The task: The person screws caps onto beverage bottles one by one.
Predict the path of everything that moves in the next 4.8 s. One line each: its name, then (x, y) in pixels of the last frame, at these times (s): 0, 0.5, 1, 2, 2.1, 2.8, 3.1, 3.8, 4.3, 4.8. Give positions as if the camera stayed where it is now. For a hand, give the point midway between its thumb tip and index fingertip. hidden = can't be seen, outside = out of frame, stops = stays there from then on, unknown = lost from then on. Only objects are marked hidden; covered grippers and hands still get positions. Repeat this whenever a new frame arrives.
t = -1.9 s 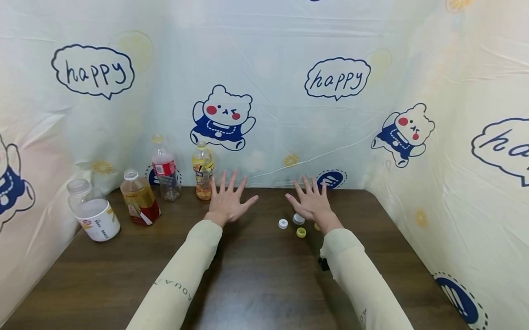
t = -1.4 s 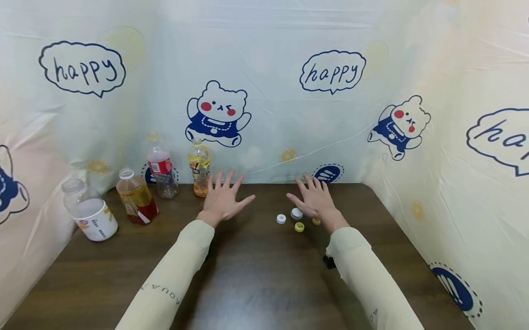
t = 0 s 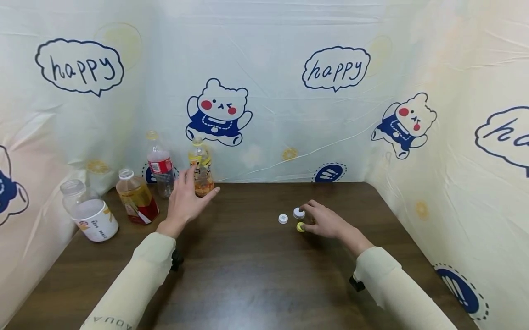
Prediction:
yellow-labeled clear bottle: (201, 168) (201, 168) (201, 168) (202, 168) (202, 168) (207, 171) (210, 175) (216, 182) (222, 186) (230, 189)
left hand: (199, 176) (191, 158) (191, 154) (191, 150) (192, 150) (199, 152) (201, 156) (207, 162) (215, 167) (225, 170)

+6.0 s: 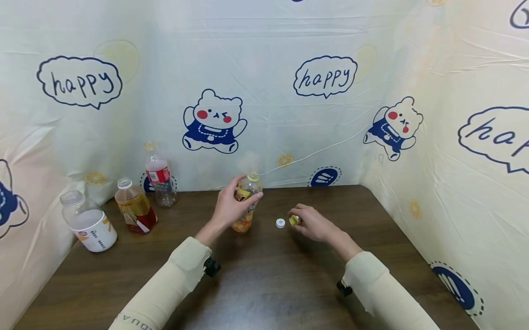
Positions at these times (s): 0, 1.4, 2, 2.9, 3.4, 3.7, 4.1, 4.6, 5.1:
yellow-labeled clear bottle: (247, 202) (254, 208) (256, 210) stops
yellow bottle cap: (293, 220) (293, 201) (291, 189) (279, 178) (271, 184) stops
left hand: (246, 184) (257, 191) (259, 194) stops
right hand: (283, 223) (283, 205) (280, 192) (268, 181) (261, 185) (258, 187) (259, 186) stops

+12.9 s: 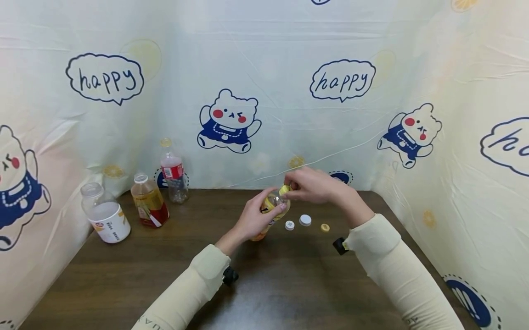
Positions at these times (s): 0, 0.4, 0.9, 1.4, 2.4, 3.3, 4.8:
yellow-labeled clear bottle: (271, 212) (271, 212) (272, 212) (272, 212) (271, 211) (269, 211) (242, 179)
yellow bottle cap: (284, 190) (285, 191) (285, 191) (287, 192) (284, 190) (282, 190) (243, 154)
left hand: (275, 196) (275, 197) (276, 197) (276, 197) (274, 197) (271, 196) (233, 160)
right hand: (277, 195) (273, 191) (276, 195) (275, 195) (273, 195) (278, 190) (291, 223)

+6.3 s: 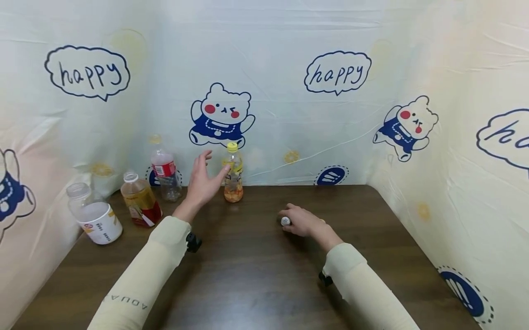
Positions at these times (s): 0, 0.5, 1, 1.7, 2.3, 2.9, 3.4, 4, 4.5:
brown tea bottle: (141, 201) (141, 201) (141, 201) (141, 201) (141, 201) (149, 200) (167, 196) (195, 199) (210, 205)
left hand: (211, 158) (195, 172) (157, 172) (123, 172) (127, 180) (137, 180) (159, 177) (191, 181) (208, 188)

